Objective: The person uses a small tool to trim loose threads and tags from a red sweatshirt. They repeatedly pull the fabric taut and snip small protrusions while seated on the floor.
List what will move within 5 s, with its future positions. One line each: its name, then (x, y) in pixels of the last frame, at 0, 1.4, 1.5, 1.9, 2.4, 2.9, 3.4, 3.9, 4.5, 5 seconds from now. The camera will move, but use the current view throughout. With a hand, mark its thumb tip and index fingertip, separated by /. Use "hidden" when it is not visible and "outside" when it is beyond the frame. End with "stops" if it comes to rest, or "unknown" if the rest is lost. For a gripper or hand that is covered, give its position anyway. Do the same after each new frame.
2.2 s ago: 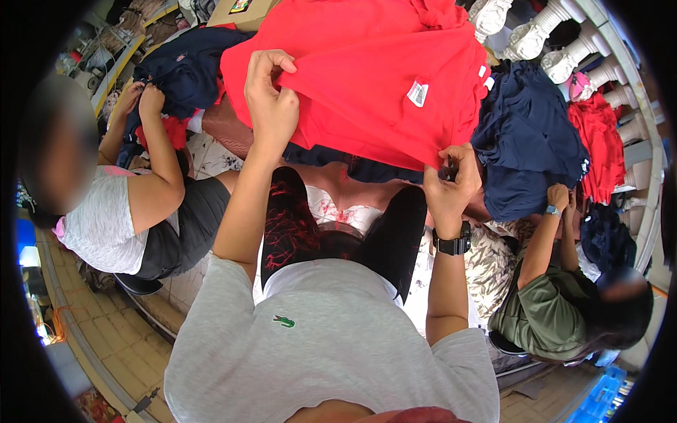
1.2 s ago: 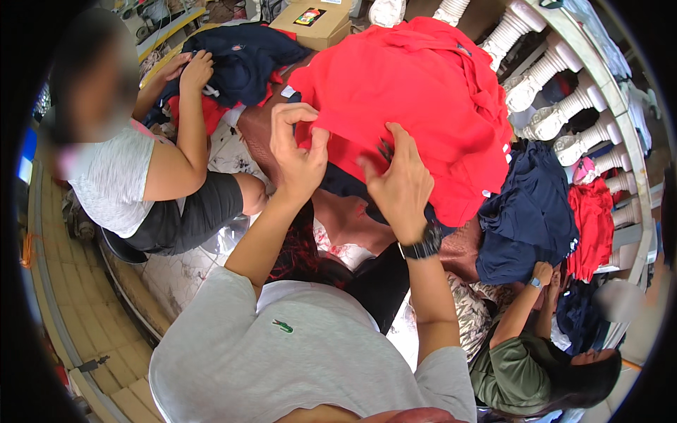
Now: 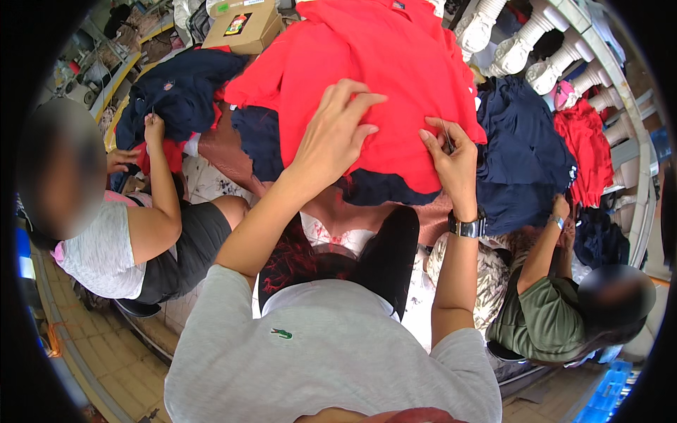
small black thread snips: (447, 141) (407, 121) (414, 120) (415, 124) (415, 123) (449, 132) (433, 168) (426, 183) (402, 168) (409, 183)
left hand: (376, 125)/(387, 103) (372, 108)/(373, 111) (371, 107)/(373, 111) (372, 108)/(375, 112) (374, 107)/(376, 111) (351, 127)/(358, 118) (395, 143)/(397, 139) (356, 223)/(357, 215) (361, 164)/(366, 151) (349, 159)/(349, 161)
right hand: (424, 136)/(429, 126) (399, 122)/(403, 116) (404, 119)/(407, 114) (402, 126)/(404, 119) (404, 125)/(409, 118) (428, 125)/(437, 119) (416, 150)/(410, 172) (407, 164)/(398, 169) (381, 162)/(391, 137) (386, 167)/(391, 160)

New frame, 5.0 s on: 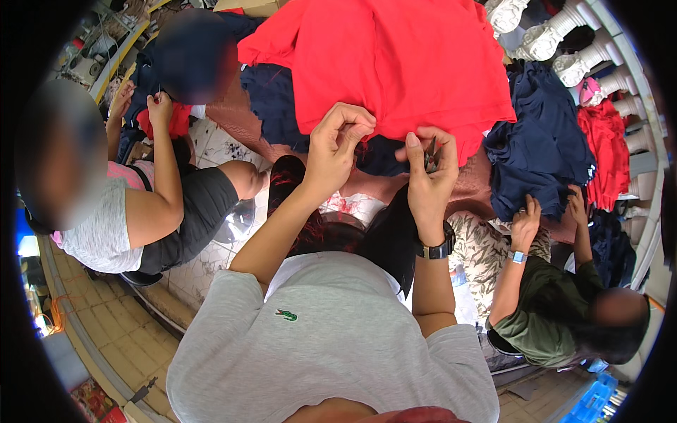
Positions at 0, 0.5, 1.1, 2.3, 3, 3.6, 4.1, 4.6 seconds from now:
red sweatshirt: (394, 61) (392, 62) (392, 57) (389, 53) (386, 53) (385, 51) (385, 49) (391, 53)
small black thread snips: (431, 155) (375, 146) (447, 162) (436, 62) (411, 79) (414, 71) (408, 71) (510, 56)
left hand: (367, 123)/(367, 125) (362, 129)/(365, 129) (360, 131)/(361, 119) (353, 52)/(349, 36) (369, 64)/(370, 66) (371, 66)/(370, 69) (365, 71)/(366, 67) (300, 32)/(320, 21)
right hand: (407, 136)/(413, 129) (383, 125)/(364, 158) (417, 153)/(422, 123) (410, 56)/(416, 42) (395, 85)/(402, 70) (401, 75)/(409, 67) (391, 74)/(399, 65) (498, 45)/(499, 39)

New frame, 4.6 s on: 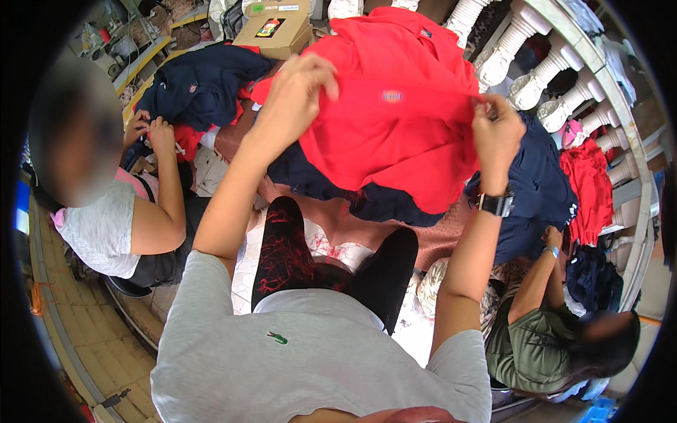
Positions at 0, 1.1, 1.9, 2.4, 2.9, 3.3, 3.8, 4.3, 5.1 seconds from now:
red sweatshirt: (389, 111) (368, 114) (370, 118) (370, 121) (343, 120) (371, 109) (338, 103) (289, 107) (366, 76)
small black thread snips: (491, 112) (409, 231) (497, 226) (477, 197) (416, 98) hidden hidden hidden (549, 71)
left hand: (315, 85)/(333, 77) (284, 92)/(264, 47) (180, 128)/(167, 123) (249, 144)/(242, 134) (246, 153)/(247, 146) (304, 207)/(301, 202) (158, 81)/(175, 74) (181, 48)/(206, 33) (208, 4)/(225, 1)
right hand: (481, 103)/(482, 97) (403, 234)/(399, 205) (486, 214)/(486, 206) (460, 176)/(461, 175) (389, 94)/(396, 95) (323, 65)/(308, 67) outside unknown

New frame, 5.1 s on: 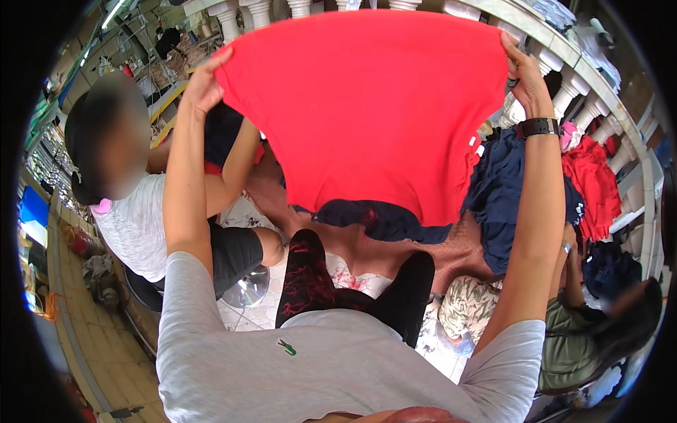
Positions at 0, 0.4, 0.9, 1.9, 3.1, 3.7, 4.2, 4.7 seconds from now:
red sweatshirt: (365, 111) (363, 106) (383, 81) (376, 99) (372, 138) (371, 137) (376, 140) (380, 142)
small black thread snips: (513, 76) (513, 38) (550, 12) (546, 39) (390, 195) (374, 212) (467, 112) (482, 97)
left hand: (234, 55)/(247, 53) (242, 28)/(241, 19) outside outside (347, 213)/(349, 212) (343, 198)/(350, 195) (297, 90)/(292, 97) (293, 80)/(290, 82)
right hand: (492, 38)/(485, 39) (496, 30)/(495, 21) (531, 3)/(523, 9) (523, 26)/(530, 33) (371, 181)/(369, 186) (354, 207)/(354, 205) (447, 109)/(452, 117) (466, 91)/(470, 100)

